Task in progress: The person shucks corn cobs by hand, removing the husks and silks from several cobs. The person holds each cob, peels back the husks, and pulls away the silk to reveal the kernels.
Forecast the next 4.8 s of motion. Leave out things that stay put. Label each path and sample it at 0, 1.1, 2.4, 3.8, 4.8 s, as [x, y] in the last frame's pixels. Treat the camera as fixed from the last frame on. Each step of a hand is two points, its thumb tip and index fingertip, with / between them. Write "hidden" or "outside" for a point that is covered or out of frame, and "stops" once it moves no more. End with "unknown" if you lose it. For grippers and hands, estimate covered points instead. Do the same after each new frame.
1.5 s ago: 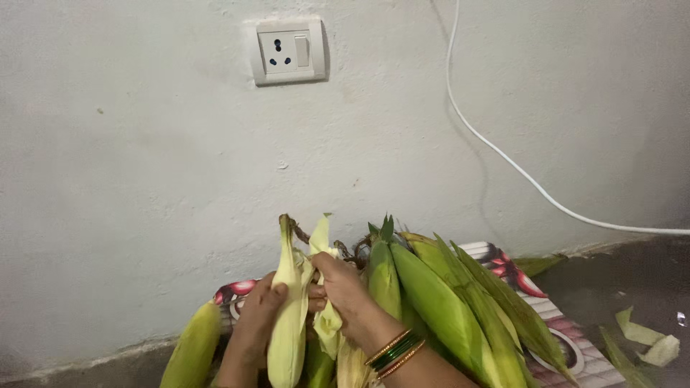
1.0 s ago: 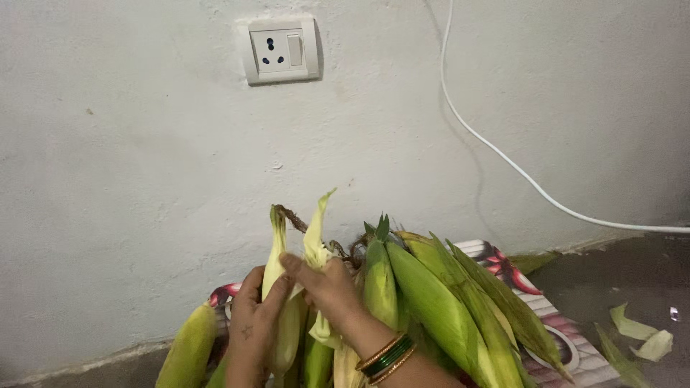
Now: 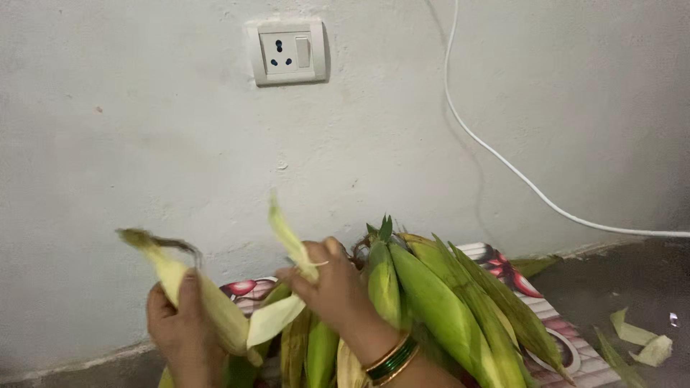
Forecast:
yellow corn cob: [203, 300] [238, 292] [289, 310] [274, 324] [207, 328]
bunch of pale corn husks: [295, 264] [247, 341] [320, 268] [299, 282] [271, 293]
left hand: [186, 273]/[183, 274] [248, 276]/[247, 284] [293, 279]/[293, 283] [263, 275]/[273, 290] [144, 299]/[167, 305]
right hand: [283, 279]/[299, 263] [264, 362]/[271, 349] [296, 266]/[301, 267] [269, 280]/[271, 281] [249, 329]/[263, 284]

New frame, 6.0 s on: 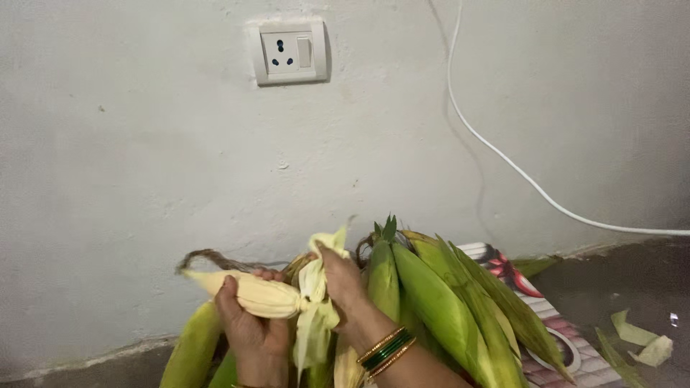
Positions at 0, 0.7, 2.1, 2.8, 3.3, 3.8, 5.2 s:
yellow corn cob: [253, 293] [244, 307] [282, 320] [280, 337] [245, 324] [271, 314] [233, 266]
bunch of pale corn husks: [317, 291] [303, 271] [315, 285] [302, 278] [295, 283] [308, 298] [262, 301]
left hand: [229, 273]/[251, 269] [238, 278]/[251, 280] [261, 269]/[282, 273] [266, 278]/[274, 279] [205, 277]/[226, 281] [276, 278]/[261, 291] [234, 267]/[248, 276]
right hand: [318, 240]/[306, 258] [290, 279]/[296, 274] [295, 268]/[288, 271] [282, 275]/[281, 282] [283, 271]/[295, 276] [301, 254]/[298, 280] [261, 336]/[268, 329]

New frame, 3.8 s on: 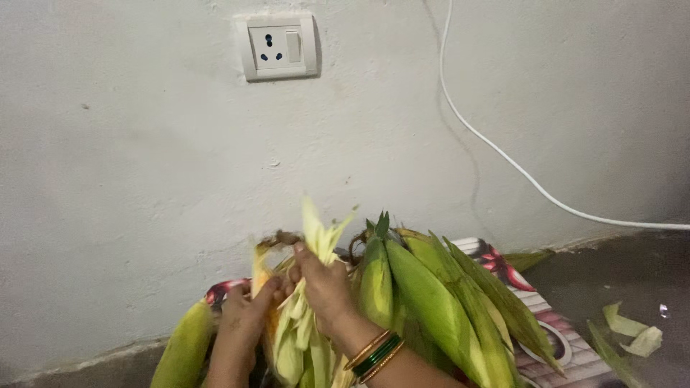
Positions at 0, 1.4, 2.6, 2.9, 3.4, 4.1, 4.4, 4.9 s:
yellow corn cob: [270, 313] [231, 264] [273, 319] [278, 318] [283, 304] [194, 303] [184, 311] [203, 296]
bunch of pale corn husks: [306, 296] [260, 299] [319, 280] [319, 285] [319, 290] [317, 289] [324, 296] [255, 312]
left hand: [274, 276]/[259, 289] [232, 265]/[246, 274] [267, 277]/[290, 291] [295, 291]/[291, 283] [296, 286]/[299, 281] [136, 300]/[174, 281] [125, 300]/[160, 291] [212, 272]/[211, 281]
right hand: [299, 252]/[296, 278] [259, 335]/[267, 327] [293, 272]/[291, 262] [292, 266]/[297, 268] [307, 255]/[296, 265] [319, 243]/[308, 257] [296, 275]/[317, 261] [253, 357]/[277, 329]

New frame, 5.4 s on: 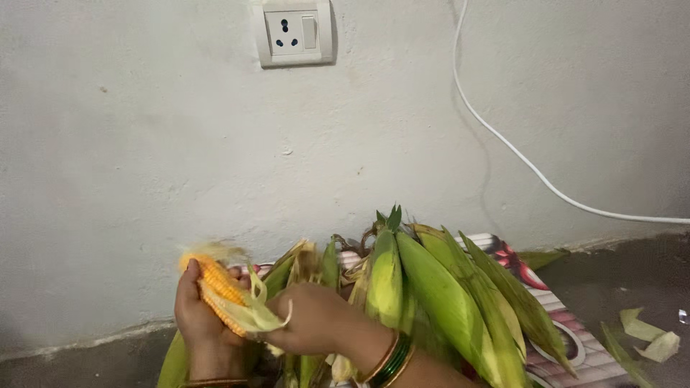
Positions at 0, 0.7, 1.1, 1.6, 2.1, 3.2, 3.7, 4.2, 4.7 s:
yellow corn cob: [221, 293] [272, 294] [287, 305] [255, 286] [231, 289] [238, 297] [277, 309] [287, 299] [297, 294]
bunch of pale corn husks: [257, 313] [329, 279] [326, 285] [323, 282] [295, 306] [320, 283] [336, 285] stops
left hand: [191, 267]/[214, 260] [254, 255]/[282, 268] [299, 269]/[299, 272] [233, 254]/[250, 260] [197, 258]/[219, 266] [198, 256]/[238, 256] [262, 265]/[280, 281] [309, 278]/[310, 269] [322, 287]/[314, 271]
right hand: [251, 341]/[283, 333] [305, 258]/[308, 266] [300, 249]/[304, 255] [333, 233]/[319, 243] [263, 322]/[281, 307] [299, 277]/[298, 266] [309, 259]/[305, 248] [306, 258]/[304, 253] [317, 257]/[310, 253]

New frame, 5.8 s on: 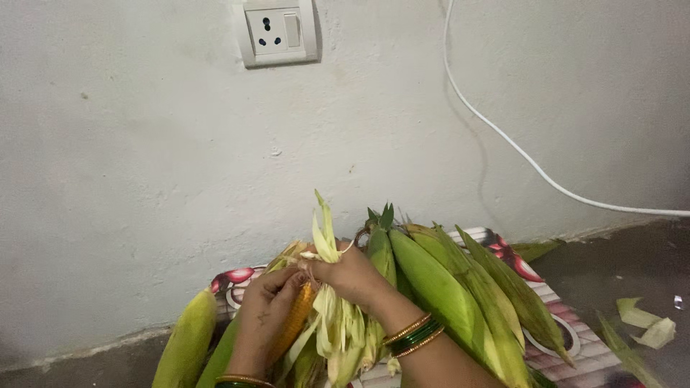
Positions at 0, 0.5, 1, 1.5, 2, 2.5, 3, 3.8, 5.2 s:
yellow corn cob: [290, 318] [276, 299] [276, 302] [281, 292] [320, 254] [299, 279] [295, 280] [288, 281] [288, 281]
bunch of pale corn husks: [332, 291] [317, 311] [311, 304] [316, 303] [348, 281] [334, 288] [319, 289] [403, 237] [671, 373]
left hand: [298, 278]/[305, 271] [251, 260]/[261, 259] [217, 259]/[225, 262] [212, 262]/[213, 267] [222, 269]/[236, 274] [248, 268]/[266, 266] [245, 257]/[304, 257] [381, 270]/[374, 227] [618, 309]/[605, 257]
right hand: [303, 263]/[300, 257] [267, 305]/[287, 287] [268, 295]/[279, 271] [273, 278]/[289, 269] [328, 229]/[328, 229] [311, 253]/[322, 263] [287, 268]/[299, 260] [384, 217]/[374, 222] [569, 268]/[565, 268]

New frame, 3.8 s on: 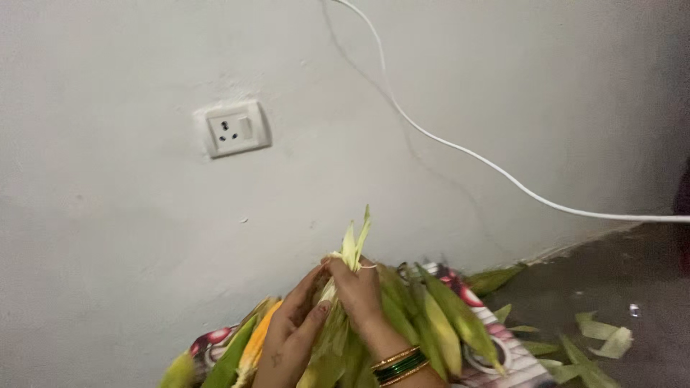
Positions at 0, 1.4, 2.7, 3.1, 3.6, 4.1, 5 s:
yellow corn cob: [257, 343] [257, 343] [167, 333] outside outside [180, 371] [281, 345]
bunch of pale corn husks: [343, 275] [614, 376] stops
short corn stalk stub: hidden hidden hidden hidden outside [206, 347] [318, 299]
left hand: [326, 304]/[322, 269] [535, 317]/[521, 273] [155, 345]/[167, 352] outside outside/[86, 387] outside/[177, 375] [268, 296]/[297, 313]
right hand: [331, 260]/[325, 265] [508, 287]/[508, 288] [186, 368]/[186, 331] outside outside [229, 349]/[225, 339] [325, 282]/[299, 290]

